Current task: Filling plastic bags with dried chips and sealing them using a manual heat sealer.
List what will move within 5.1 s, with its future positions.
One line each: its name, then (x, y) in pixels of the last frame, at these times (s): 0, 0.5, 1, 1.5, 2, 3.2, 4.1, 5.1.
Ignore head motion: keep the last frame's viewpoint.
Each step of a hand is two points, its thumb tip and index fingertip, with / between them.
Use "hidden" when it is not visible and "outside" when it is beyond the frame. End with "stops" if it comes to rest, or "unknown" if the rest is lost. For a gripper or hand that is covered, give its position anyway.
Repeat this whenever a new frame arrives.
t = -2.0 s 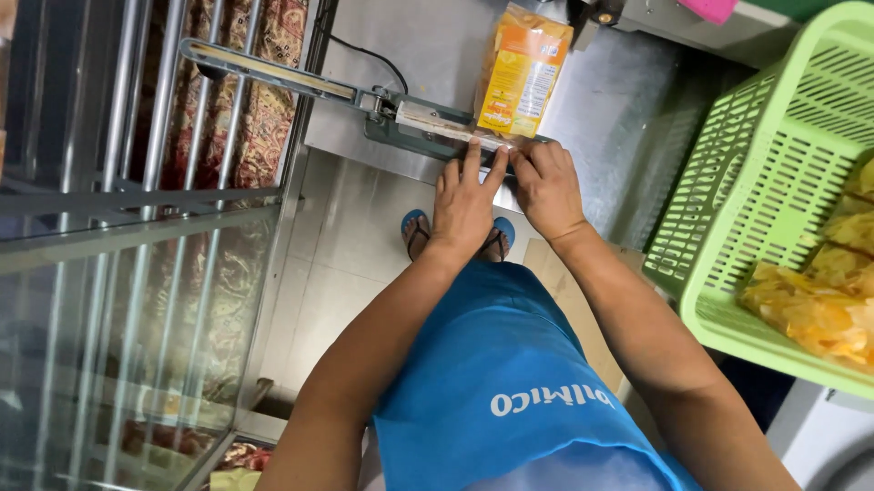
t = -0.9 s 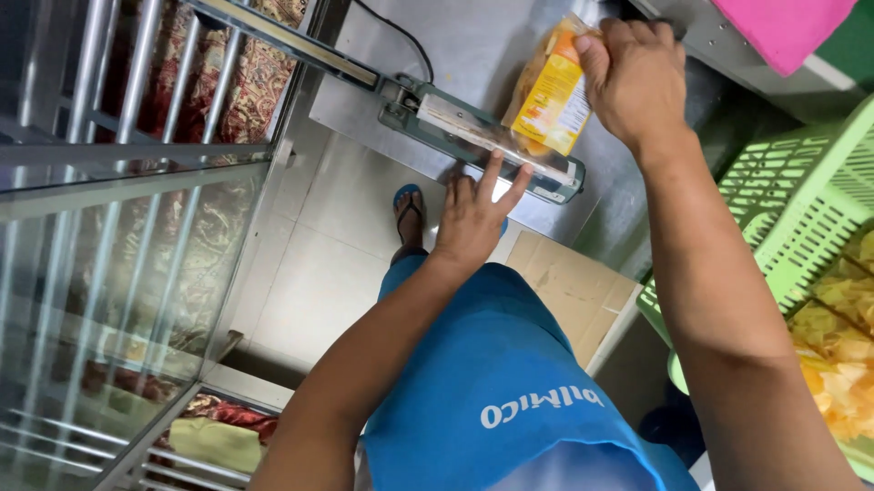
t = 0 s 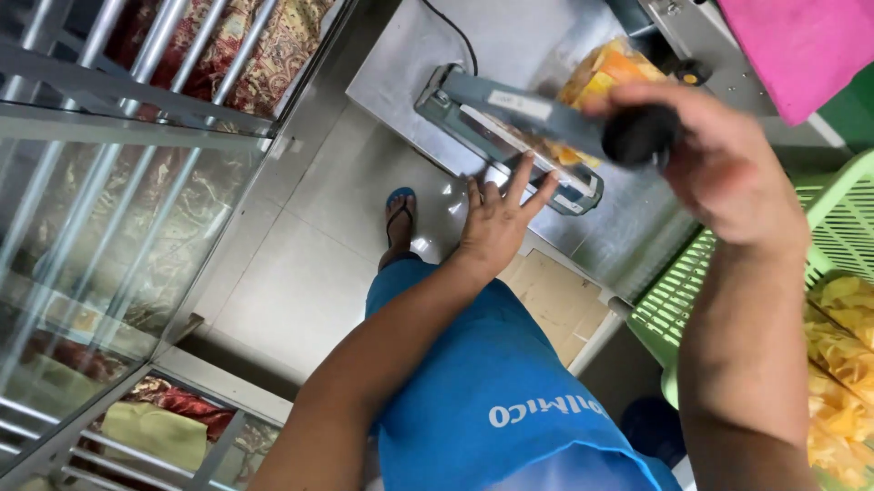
heat sealer lever arm with black knob: (553, 119) (518, 133) (521, 137) (520, 132) (524, 126) (520, 129) (520, 126) (533, 130)
right hand: (680, 173)/(600, 97) (574, 152)/(591, 167) (579, 156)/(593, 174) (580, 156)/(592, 174) (584, 158)/(584, 131) (577, 166)/(581, 119) (581, 166)/(588, 119) (614, 169)/(631, 130)

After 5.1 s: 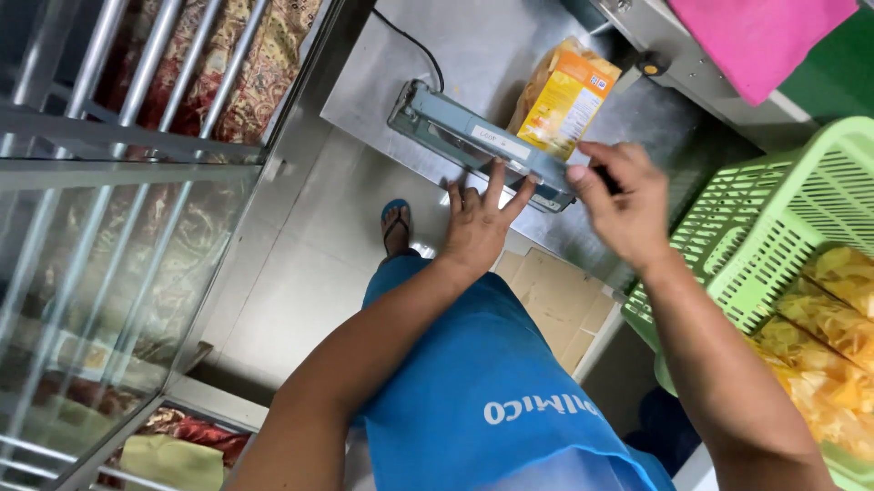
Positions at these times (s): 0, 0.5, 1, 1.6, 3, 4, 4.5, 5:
chip bag with yellow-orange label: (564, 98) (553, 110) (563, 101) (573, 111) (622, 83) (348, 16) (167, 200) (268, 298)
heat sealer lever arm with black knob: (494, 139) (308, 11) (303, 39) stops
left hand: (496, 213)/(533, 182) (474, 224)/(494, 202) (483, 196)/(494, 156) (577, 129)/(533, 59) (597, 98)/outside (289, 91)/(294, 80) (174, 245)/(103, 181) (267, 330)/(227, 276)
right hand: (575, 169)/(587, 130) (324, 82)/(331, 16) (525, 169)/(521, 155) (547, 200)/(545, 181) (589, 179)/(590, 171) (383, 62)/(392, 7) (331, 191)/(313, 149) (273, 327)/(279, 233)

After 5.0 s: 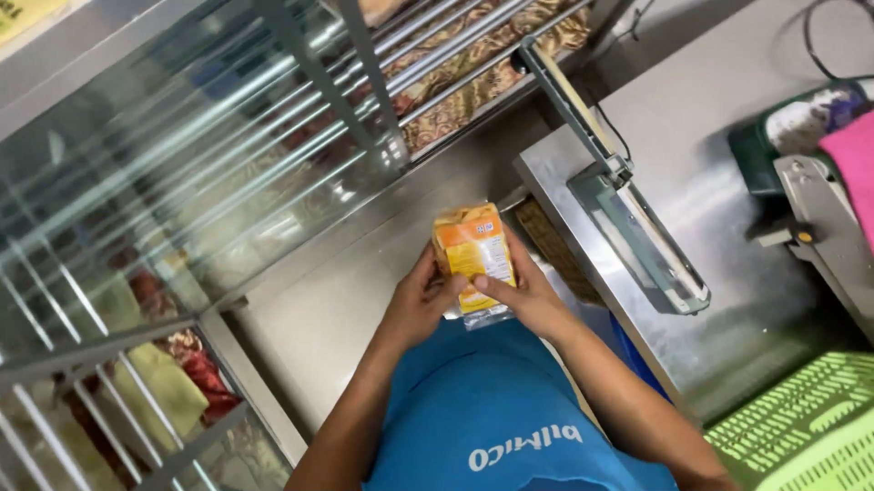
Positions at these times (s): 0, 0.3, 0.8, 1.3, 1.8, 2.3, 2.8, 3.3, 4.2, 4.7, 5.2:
chip bag with yellow-orange label: (474, 259) (496, 274) (710, 291) (664, 252) (668, 109) (747, 185) outside outside stops
left hand: (473, 280)/(444, 229) (442, 274)/(441, 289) (508, 302)/(519, 275) (648, 287)/(639, 233) (709, 125)/(692, 85) (757, 178)/(758, 133) (800, 270)/(801, 255) (762, 284)/(758, 262) (842, 325)/(836, 315) outside outside
right hand: (470, 282)/(494, 219) (485, 290)/(520, 245) (698, 314)/(739, 285) (677, 287)/(722, 248) (671, 254)/(706, 215) (747, 226)/(812, 223) outside outside outside outside outside

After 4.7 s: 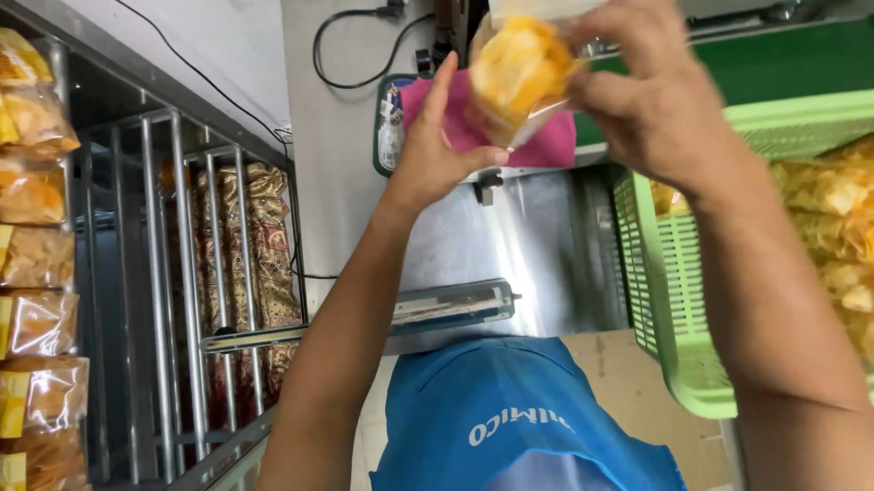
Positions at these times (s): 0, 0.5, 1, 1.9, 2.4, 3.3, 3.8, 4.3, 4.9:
clear plastic bag of chips: (519, 75) (497, 85) (492, 94) (494, 95) (480, 92) (499, 82) (496, 95) (493, 78) (479, 88)
left hand: (509, 159)/(453, 58) (525, 131)/(446, 31) (524, 143)/(435, 40) (515, 143)/(434, 45) (504, 133)/(435, 42) (492, 127)/(441, 69) (482, 120)/(461, 82) (474, 83)/(471, 64) (477, 97)/(469, 91)
right hand: (565, 93)/(574, 93) (486, 136)/(524, 53) (473, 154)/(543, 47) (493, 140)/(516, 60) (481, 146)/(499, 66) (487, 135)/(505, 71) (516, 113)/(529, 71) (512, 69)/(508, 50) (497, 92)/(501, 78)

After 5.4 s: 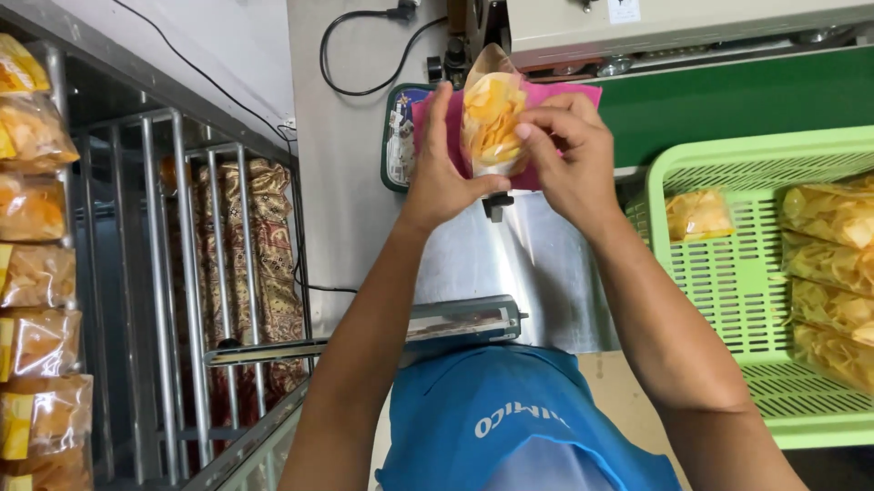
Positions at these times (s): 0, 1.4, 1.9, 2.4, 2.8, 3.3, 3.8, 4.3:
left hand: (511, 184)/(446, 87) (517, 170)/(461, 69) (498, 155)/(461, 105) (487, 146)/(478, 131) (494, 155)/(481, 147) (493, 133)/(487, 140) (479, 129)/(475, 126) (492, 131)/(491, 127)
right hand: (519, 130)/(517, 122) (506, 177)/(528, 93) (514, 144)/(527, 105) (506, 139)/(520, 117) (516, 141)/(518, 126) (516, 124)/(523, 117) (519, 121)/(527, 111) (516, 126)/(520, 113)

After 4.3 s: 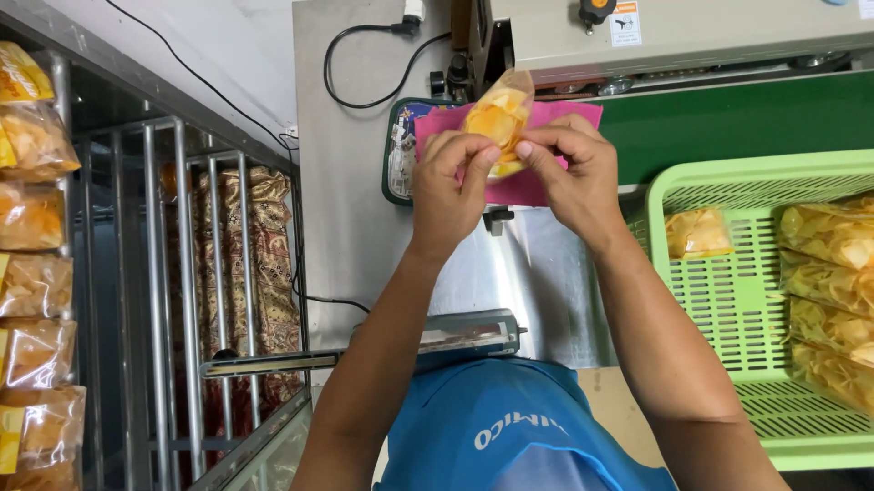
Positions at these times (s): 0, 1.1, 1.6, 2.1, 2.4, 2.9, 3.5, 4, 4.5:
clear plastic bag of chips: (498, 125) (513, 179) (515, 183) (516, 185) (517, 182) (509, 182) (511, 177) stops
left hand: (496, 151)/(495, 147) (512, 171)/(511, 164) (524, 175)/(517, 169) (526, 174)/(518, 165) (521, 166)/(509, 160) (484, 174)/(499, 116) (506, 156)/(506, 126) (510, 170)/(503, 155) (513, 159)/(510, 165)
right hand: (520, 145)/(523, 133) (525, 173)/(528, 162) (519, 176)/(522, 168) (521, 173)/(520, 164) (528, 162)/(545, 108) (524, 169)/(536, 118) (528, 156)/(548, 108) (528, 160)/(545, 113) (526, 173)/(540, 125)

